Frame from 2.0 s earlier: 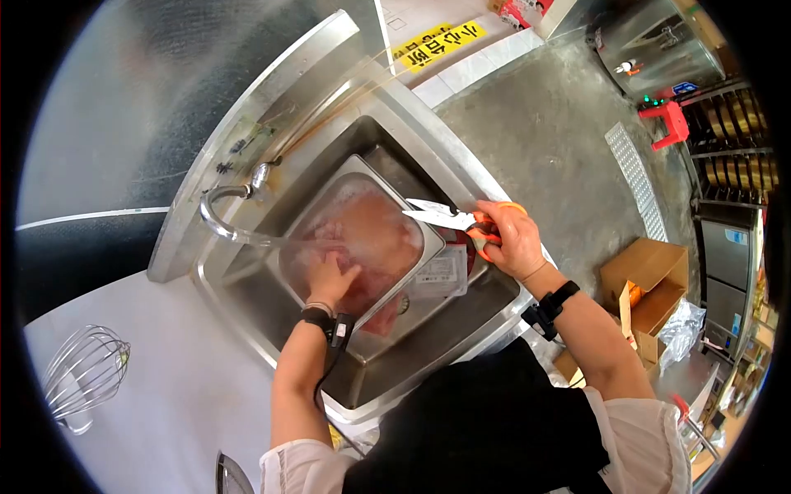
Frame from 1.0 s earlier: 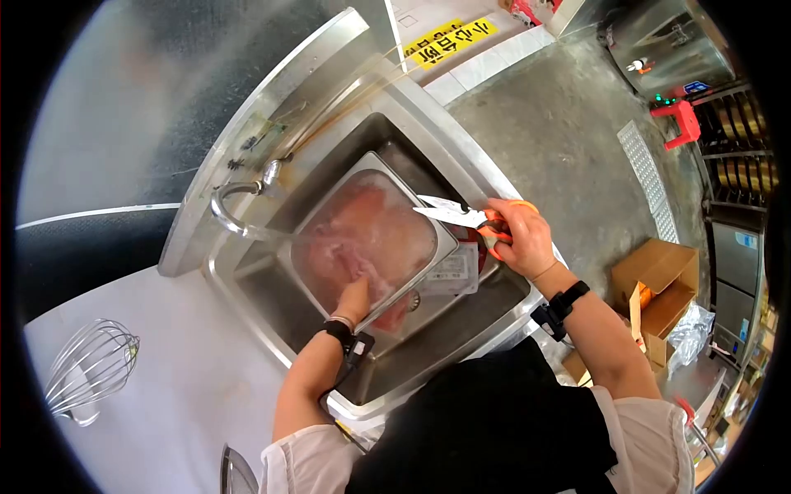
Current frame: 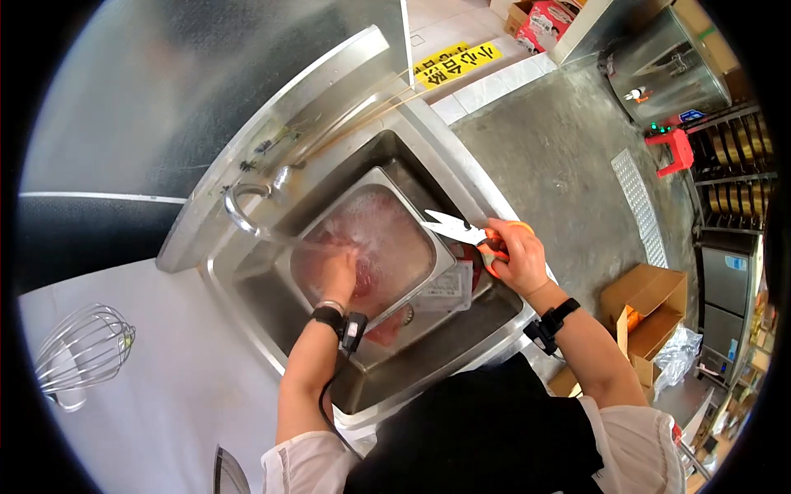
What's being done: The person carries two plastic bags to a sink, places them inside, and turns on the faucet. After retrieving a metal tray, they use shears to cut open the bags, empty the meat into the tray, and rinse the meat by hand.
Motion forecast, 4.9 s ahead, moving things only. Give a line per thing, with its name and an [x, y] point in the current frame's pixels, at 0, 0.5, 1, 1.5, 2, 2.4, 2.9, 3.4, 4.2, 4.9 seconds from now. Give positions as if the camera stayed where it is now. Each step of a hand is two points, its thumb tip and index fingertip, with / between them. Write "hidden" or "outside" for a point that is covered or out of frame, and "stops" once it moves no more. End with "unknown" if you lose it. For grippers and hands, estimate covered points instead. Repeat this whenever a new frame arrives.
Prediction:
orange-handled kitchen shears: [477, 236] [480, 236] [478, 236] [477, 237] [478, 235] [477, 236] [457, 209] [355, 124] stops
bunch of raw red meat pieces: [351, 264] [376, 249] [346, 275] [349, 247] [368, 273] [340, 250] [356, 288] [346, 291] [343, 262] [376, 272]
left hand: [352, 256]/[348, 254] [395, 263]/[397, 260] [353, 304]/[352, 296] [364, 249]/[350, 238] [361, 272]/[361, 270] [353, 264]/[349, 252] [373, 301]/[372, 297] [343, 304]/[336, 292] [341, 286]/[330, 276] [369, 305]/[372, 301]
right hand: [495, 253]/[492, 223] [496, 252]/[489, 222] [495, 251]/[492, 223] [494, 252]/[492, 222] [492, 253]/[492, 224] [495, 252]/[491, 222] [483, 231]/[465, 197] [373, 118]/[352, 110] [362, 255]/[348, 244] [416, 269]/[417, 268]

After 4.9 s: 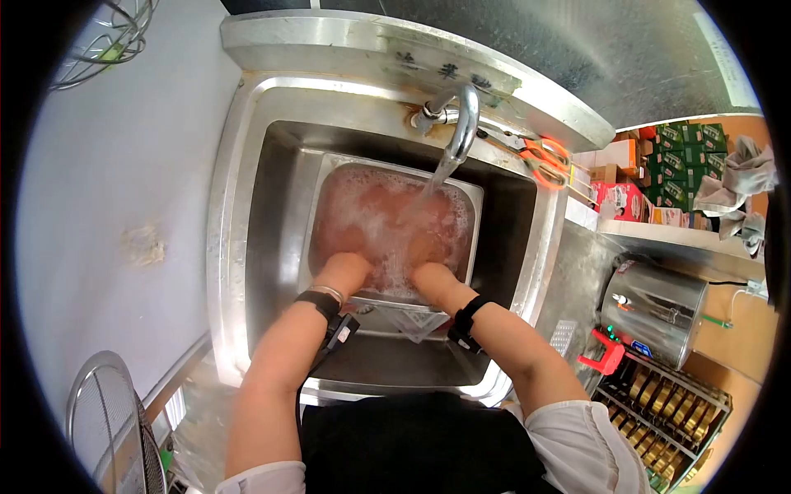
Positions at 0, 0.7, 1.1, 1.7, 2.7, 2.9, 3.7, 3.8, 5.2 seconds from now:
rectangular metal tray: [392, 235] [392, 235] [392, 235] [392, 235] [392, 235] [392, 235] [392, 235] [392, 235] [426, 301]
bunch of raw red meat pieces: [387, 253] [410, 267] [445, 272] [445, 287] [474, 300] [461, 297] [467, 309] [468, 310] [506, 345]
left hand: [356, 275]/[359, 273] [439, 298]/[443, 278] [364, 242]/[363, 213] [413, 270]/[417, 266] [407, 280]/[407, 278] [450, 291]/[453, 287] [404, 213]/[387, 203] [418, 221]/[404, 208] [451, 260]/[411, 251]
right hand: [423, 284]/[420, 282] [435, 254]/[413, 254] [457, 252]/[446, 256] [455, 272]/[443, 271] [485, 282]/[474, 281] [472, 279]/[459, 276] [480, 290]/[469, 291] [481, 291]/[471, 293] [520, 326]/[511, 327]

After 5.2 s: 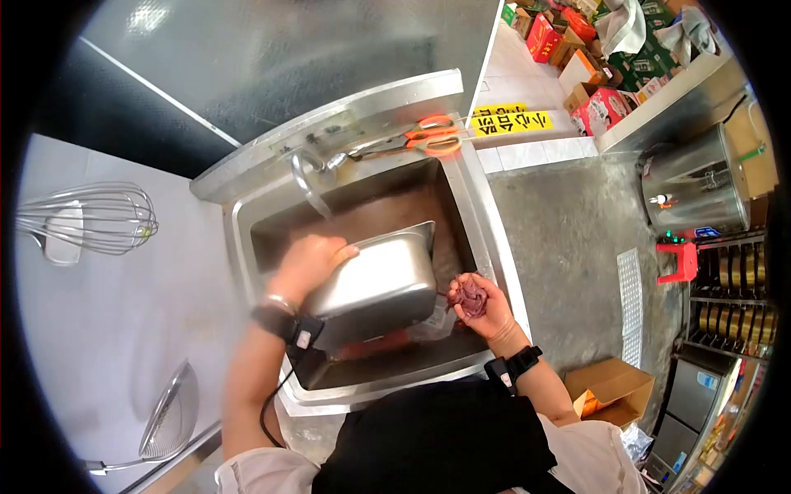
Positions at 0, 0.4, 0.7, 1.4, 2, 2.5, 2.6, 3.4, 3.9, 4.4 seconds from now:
rectangular metal tray: [368, 287] [360, 264] [367, 259] [367, 253] [369, 254] [374, 255] [374, 255] [366, 253] stops
bunch of raw red meat pieces: [470, 296] [472, 297] [438, 283] [369, 249] [342, 242] [333, 247] [337, 257] [348, 270] [347, 278] [331, 282]
left hand: [357, 250]/[337, 258] [358, 295]/[349, 287] [368, 309]/[370, 309] [372, 306]/[372, 306] [377, 305]/[376, 302] [376, 307]/[378, 302] [375, 308]/[378, 303] [328, 273]/[333, 266] [334, 278]/[339, 276] [301, 282]/[306, 279]
right hand: [476, 274]/[464, 279] [477, 273]/[465, 280] [436, 259]/[426, 262] [394, 239]/[390, 222] [336, 263]/[328, 243] [342, 252]/[340, 243] [344, 279]/[338, 270] [354, 267]/[344, 247] [351, 275]/[344, 258] [353, 269]/[350, 263]

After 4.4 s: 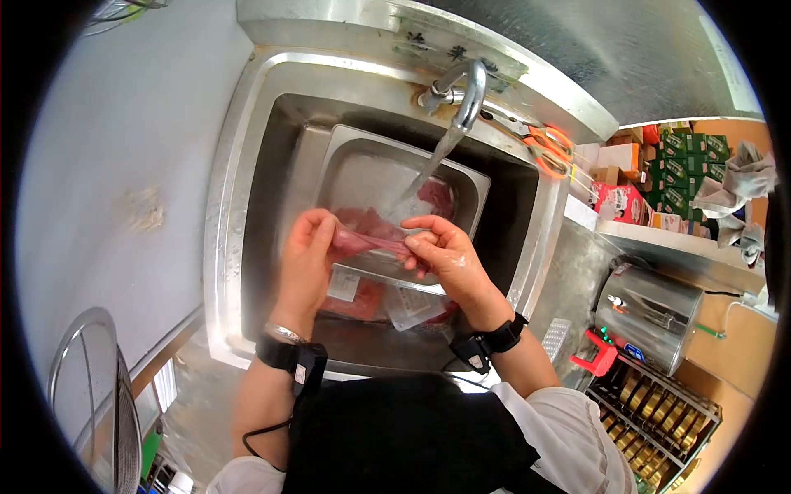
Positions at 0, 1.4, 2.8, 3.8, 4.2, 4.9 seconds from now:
bunch of raw red meat pieces: [370, 241] [305, 349] [379, 224] [380, 206] [392, 228] [384, 212]
left hand: [327, 218]/[336, 217] [252, 346]/[235, 311] [312, 238]/[300, 207] stops
right hand: [411, 240]/[403, 228] [350, 319]/[339, 313] [375, 246]/[362, 236] [371, 250]/[362, 237] [395, 222]/[393, 220] [370, 224]/[374, 214]

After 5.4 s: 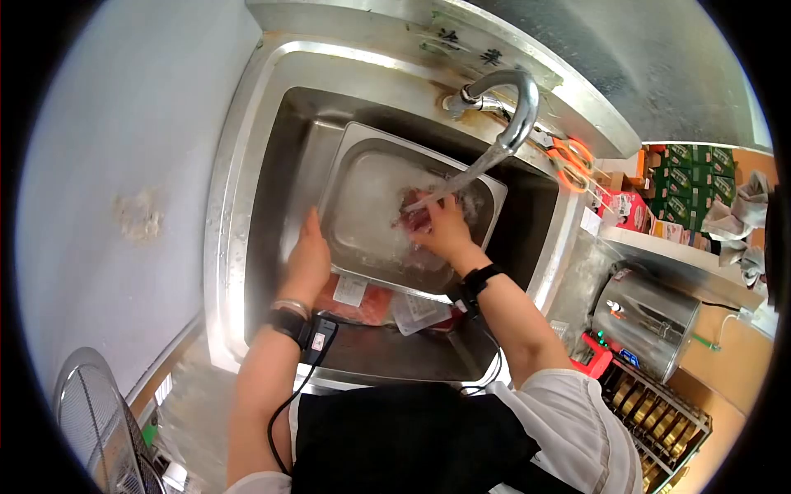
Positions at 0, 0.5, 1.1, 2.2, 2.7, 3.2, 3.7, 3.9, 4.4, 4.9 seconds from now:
bunch of raw red meat pieces: [417, 212] [408, 224] [381, 224] [374, 220] [377, 188] [407, 222] [394, 200] [373, 199] [399, 221] [420, 229]
left hand: [318, 240]/[312, 210] [320, 241]/[312, 211] [321, 242]/[311, 209] [320, 242]/[311, 210] [322, 243]/[309, 209] [322, 241]/[310, 209] [321, 242]/[311, 210] [322, 242]/[311, 209] [363, 245]/[364, 214] [374, 213]/[381, 200]
right hand: [419, 231]/[422, 206] [420, 223]/[428, 199] [379, 237]/[378, 208] [374, 249]/[369, 238] [363, 217]/[365, 200] [426, 252]/[420, 234] [407, 202]/[413, 186] [364, 215]/[364, 199] [412, 235]/[414, 224] [436, 221]/[436, 212]

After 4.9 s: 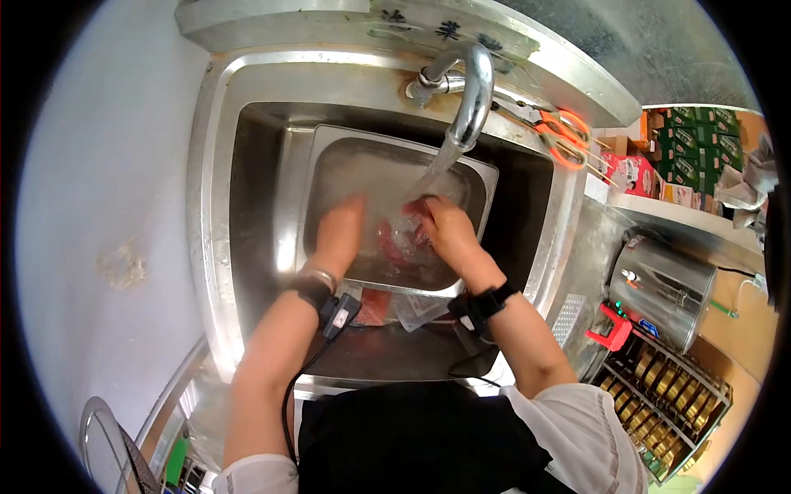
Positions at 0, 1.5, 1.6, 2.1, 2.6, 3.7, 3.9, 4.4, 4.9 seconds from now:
bunch of raw red meat pieces: [407, 226] [394, 238] [390, 241] [403, 240] [437, 221] [397, 196] [378, 202] [348, 229] [340, 245]
left hand: [357, 216]/[363, 200] [387, 247]/[386, 237] [381, 244]/[383, 234] [422, 294]/[436, 273] [380, 239]/[374, 218] [375, 169]/[392, 178] [370, 187]/[393, 184] [335, 200]/[339, 215] [329, 216]/[333, 232]
right hand: [423, 216]/[422, 206] [389, 248]/[390, 238] [388, 251]/[386, 248] [420, 225]/[404, 228] [421, 222]/[425, 219] [387, 165]/[380, 184] [375, 214]/[373, 199] [427, 258]/[428, 237] [420, 211]/[422, 199]

